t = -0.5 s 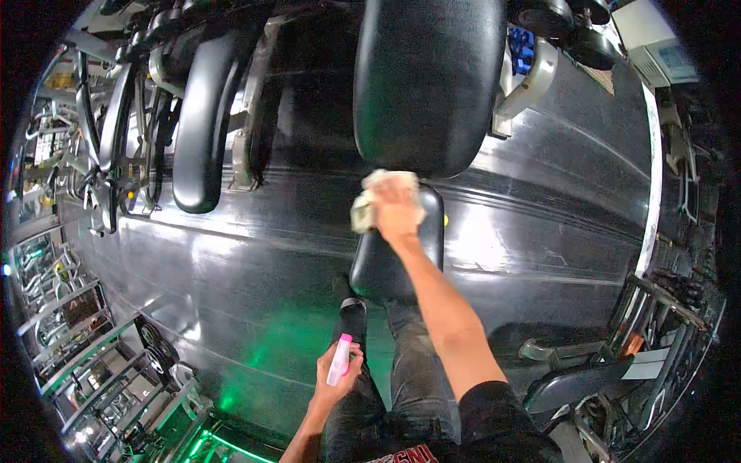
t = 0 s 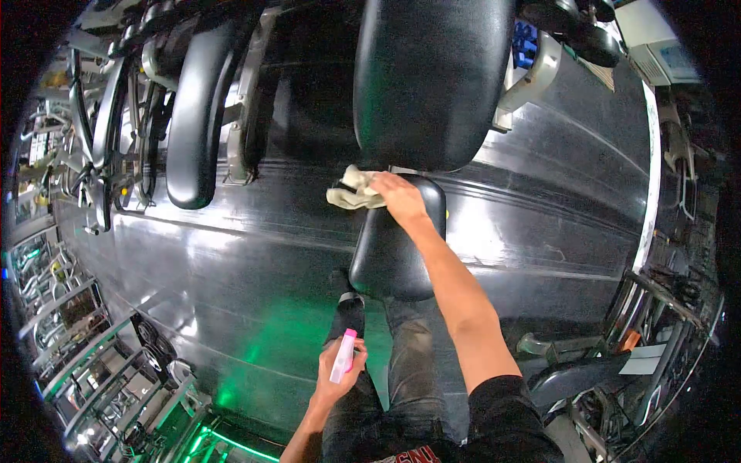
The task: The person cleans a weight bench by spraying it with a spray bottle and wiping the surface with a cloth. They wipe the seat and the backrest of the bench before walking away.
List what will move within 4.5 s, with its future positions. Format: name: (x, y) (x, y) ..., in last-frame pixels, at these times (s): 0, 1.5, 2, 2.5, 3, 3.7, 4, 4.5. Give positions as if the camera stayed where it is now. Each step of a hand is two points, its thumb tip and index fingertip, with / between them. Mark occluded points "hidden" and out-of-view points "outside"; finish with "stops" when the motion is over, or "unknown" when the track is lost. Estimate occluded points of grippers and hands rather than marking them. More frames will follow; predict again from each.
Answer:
beige cleaning cloth: (355, 190) (385, 159) (464, 137) (453, 144) (456, 167) (453, 265) (474, 335) (443, 444)
small spray bottle with pink cap: (343, 357) (303, 331) (316, 326) (326, 331) (353, 344) (352, 371) (364, 400) (359, 458)
left hand: (363, 353)/(360, 343) (325, 332)/(322, 321) (338, 326)/(336, 317) (348, 332)/(344, 322) (371, 344)/(368, 334) (371, 372)/(369, 359) (383, 410)/(386, 399) outside/(374, 460)
right hand: (385, 191)/(375, 184) (373, 150)/(376, 145) (493, 139)/(488, 132) (458, 173)/(448, 154) (481, 155)/(476, 155) (471, 259)/(469, 255) (502, 349)/(500, 338) outside/(467, 450)

